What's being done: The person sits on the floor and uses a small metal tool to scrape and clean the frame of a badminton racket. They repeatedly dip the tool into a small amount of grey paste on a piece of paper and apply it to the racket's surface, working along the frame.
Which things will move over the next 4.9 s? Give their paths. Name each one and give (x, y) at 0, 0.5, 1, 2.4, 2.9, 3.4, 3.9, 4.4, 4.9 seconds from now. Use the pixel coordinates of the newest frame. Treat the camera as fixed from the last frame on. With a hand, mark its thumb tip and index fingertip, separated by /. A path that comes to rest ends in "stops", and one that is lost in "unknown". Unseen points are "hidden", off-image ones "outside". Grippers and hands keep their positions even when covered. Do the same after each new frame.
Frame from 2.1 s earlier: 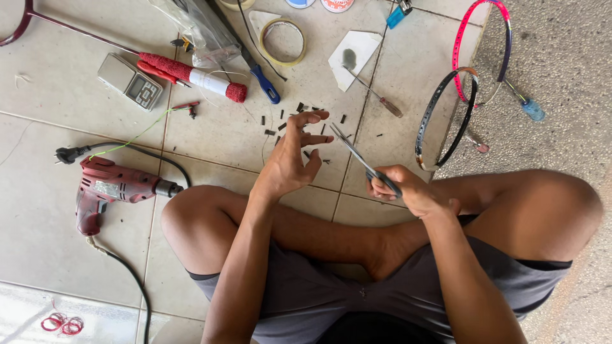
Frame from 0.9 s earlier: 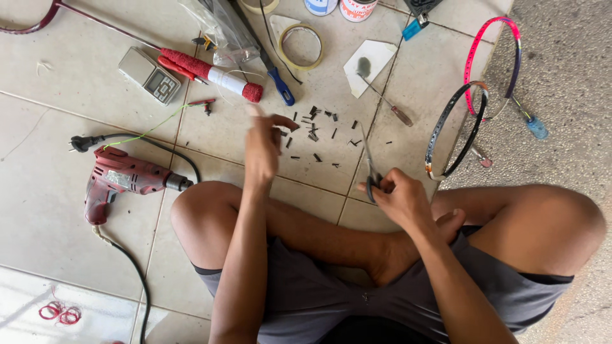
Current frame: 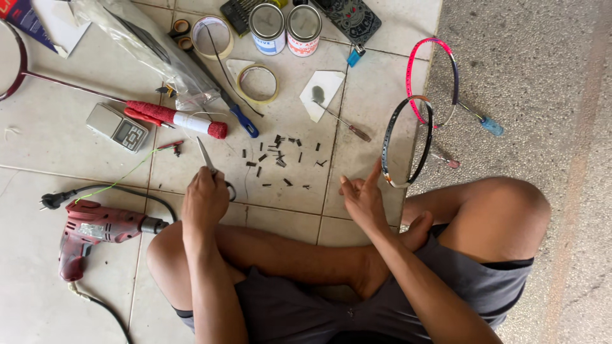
black-handled scissors: (210, 167) (207, 168) (213, 185) stops
white paper with grey paste: (321, 94) (321, 94) (321, 94) (321, 94) (328, 102) (292, 117) (295, 119) (292, 120) (287, 119)
small screwdriver with brownish handle: (345, 122) (345, 122) (345, 122) (328, 123) (333, 122) (345, 145) (326, 148) (324, 147) (322, 154)
left hand: (220, 175)/(215, 183) (211, 182)/(203, 172) (244, 154)/(234, 150) (312, 133)/(288, 106) (310, 124)/(305, 101) (274, 136)/(262, 120) (276, 143)/(281, 139) (274, 150)/(278, 137) (269, 146)/(270, 135)
right hand: (344, 180)/(378, 160) (330, 187)/(337, 169) (336, 151)/(340, 129) (333, 132)/(330, 124) (342, 136)/(336, 128) (351, 150)/(347, 139) (332, 152)/(329, 149) (331, 150)/(327, 147) (328, 154)/(322, 153)

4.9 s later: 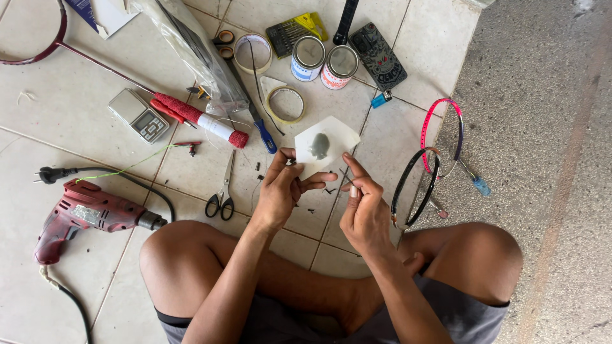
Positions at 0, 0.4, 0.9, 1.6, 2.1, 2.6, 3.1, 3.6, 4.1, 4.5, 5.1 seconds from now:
white paper with grey paste: (325, 145) (327, 139) (336, 146) (336, 145) (341, 149) (332, 141) (344, 141) (350, 142) stops
small screwdriver with brownish handle: (354, 185) (363, 180) (349, 178) (346, 178) (343, 176) (348, 184) (450, 189) (463, 198) (476, 204) (483, 224) (440, 242)
black, orange and white badminton racket: (416, 188) (416, 188) (416, 188) (416, 188) (416, 188) (416, 188) (416, 188) (416, 188) (411, 189) (410, 180) (414, 231)
left hand: (301, 167)/(304, 156) (304, 163)/(317, 144) (309, 164)/(323, 142) (309, 164)/(320, 141) (315, 169)/(328, 147) (306, 167)/(310, 143) (329, 151)/(328, 132) (381, 192)/(394, 193) (360, 197)/(363, 221) (334, 181)/(333, 210) (355, 275)/(376, 242)
right hand: (356, 186)/(352, 184) (370, 188)/(369, 177) (362, 184)/(348, 176) (358, 185)/(346, 176) (354, 182)/(343, 175) (355, 188)/(344, 183) (453, 201)/(449, 190) (464, 208)/(460, 198) (475, 216)/(474, 204) (481, 240)/(475, 228) (439, 250)/(433, 241)

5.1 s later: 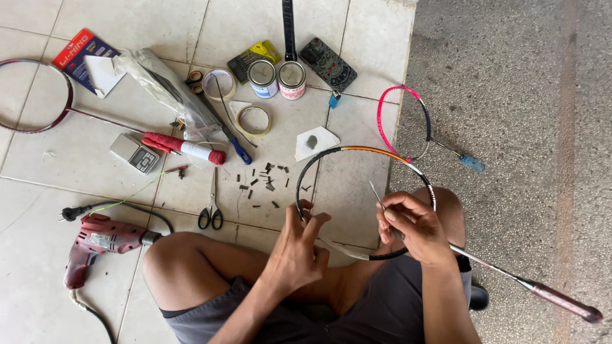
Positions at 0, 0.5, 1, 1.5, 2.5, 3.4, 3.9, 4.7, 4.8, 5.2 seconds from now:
small screwdriver with brownish handle: (383, 206) (410, 201) (356, 202) (305, 141) (287, 154) (284, 161) (292, 153) stops
black, orange and white badminton racket: (365, 203) (353, 211) (298, 115) (272, 99) (273, 107) (271, 102) (257, 107) (293, 110) (295, 111) (276, 106)
left hand: (316, 250)/(328, 217) (340, 266)/(326, 256) (279, 159)/(272, 158) (243, 135)/(259, 153) (227, 141)/(253, 159) (228, 143)/(255, 162) (221, 146)/(249, 159) (254, 142)/(267, 160) (256, 142)/(267, 159) (235, 141)/(259, 159)
right hand: (387, 215)/(382, 208) (413, 217)/(407, 204) (368, 207)/(359, 206) (315, 146)/(307, 138) (296, 160)/(284, 155) (291, 165)/(281, 159) (299, 158)/(289, 152) stops

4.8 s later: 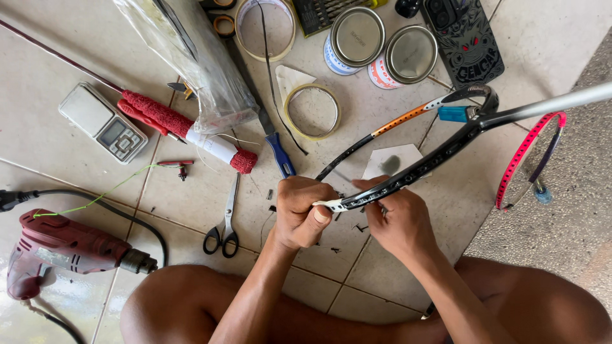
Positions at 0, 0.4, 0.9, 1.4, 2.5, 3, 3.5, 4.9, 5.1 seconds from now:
small screwdriver with brownish handle: (354, 184) (356, 183) (344, 197) (352, 190) (386, 211) (385, 244) (402, 266) (395, 231) (413, 201)
black, orange and white badminton racket: (406, 148) (371, 121) (367, 118) (351, 104) (258, 103) (239, 105) (248, 108) (194, 131) (213, 132)
left hand: (329, 207)/(332, 216) (287, 187)/(315, 206) (279, 183)/(311, 202) (270, 178)/(300, 197) (173, 196)/(241, 223) (141, 208)/(210, 232) (140, 199)/(194, 233) (122, 280)/(228, 286) (142, 287)/(243, 286)
right hand: (370, 193)/(353, 186) (366, 192)/(352, 184) (352, 203)/(337, 194) (361, 200)/(350, 187) (403, 221)/(386, 215) (406, 255)/(386, 248) (417, 269)/(405, 267) (409, 237)/(401, 231) (419, 209)/(415, 199)

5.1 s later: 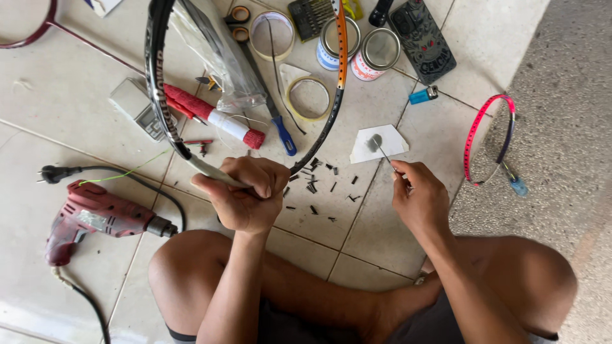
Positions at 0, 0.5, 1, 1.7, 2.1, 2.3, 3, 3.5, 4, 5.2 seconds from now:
small screwdriver with brownish handle: (392, 164) (391, 172) (388, 173) (389, 173) (367, 192) (359, 195) (364, 191) (361, 195) (362, 193) (366, 187)
black, orange and white badminton racket: (247, 75) (244, 78) (253, 81) (306, 90) (337, 105) (357, 116) (364, 117) (364, 148) (355, 113) (372, 123)
left hand: (195, 180)/(262, 197) (200, 182)/(265, 199) (204, 184)/(271, 202) (226, 200)/(286, 214) (247, 217)/(290, 220) (259, 221)/(293, 223) (265, 221)/(294, 224) (277, 223)/(307, 228) (256, 223)/(300, 225) (264, 223)/(291, 226)
right hand: (398, 171)/(394, 162) (401, 180)/(393, 173) (397, 176)/(386, 171) (395, 178)/(388, 170) (382, 203)/(370, 195) (378, 205)/(360, 197) (388, 201)/(366, 193) (382, 204)/(363, 197) (386, 205)/(367, 196) (388, 197)/(371, 189)

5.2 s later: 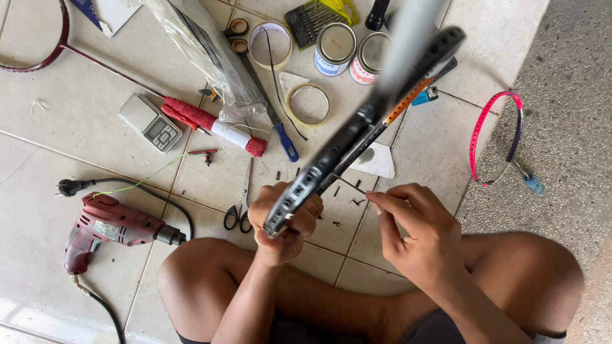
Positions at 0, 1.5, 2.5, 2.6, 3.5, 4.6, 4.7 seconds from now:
small screwdriver with brownish handle: (365, 193) (352, 203) (348, 202) (349, 203) (348, 205) (355, 203) (362, 200)
black, orange and white badminton racket: (363, 132) (268, 90) (248, 97) (248, 97) (280, 90) (375, 126) (382, 128)
left hand: (258, 235)/(290, 235) (213, 190)/(268, 208) (195, 186)/(253, 205) (196, 185)/(252, 203) (230, 201)/(283, 217) (299, 213)/(320, 226) (308, 221)/(324, 231)
right hand: (388, 202)/(370, 195) (374, 213)/(357, 206) (364, 212)/(355, 204) (360, 215)/(355, 207) (367, 216)/(351, 207) (369, 213)/(354, 205) (375, 210)/(364, 202)

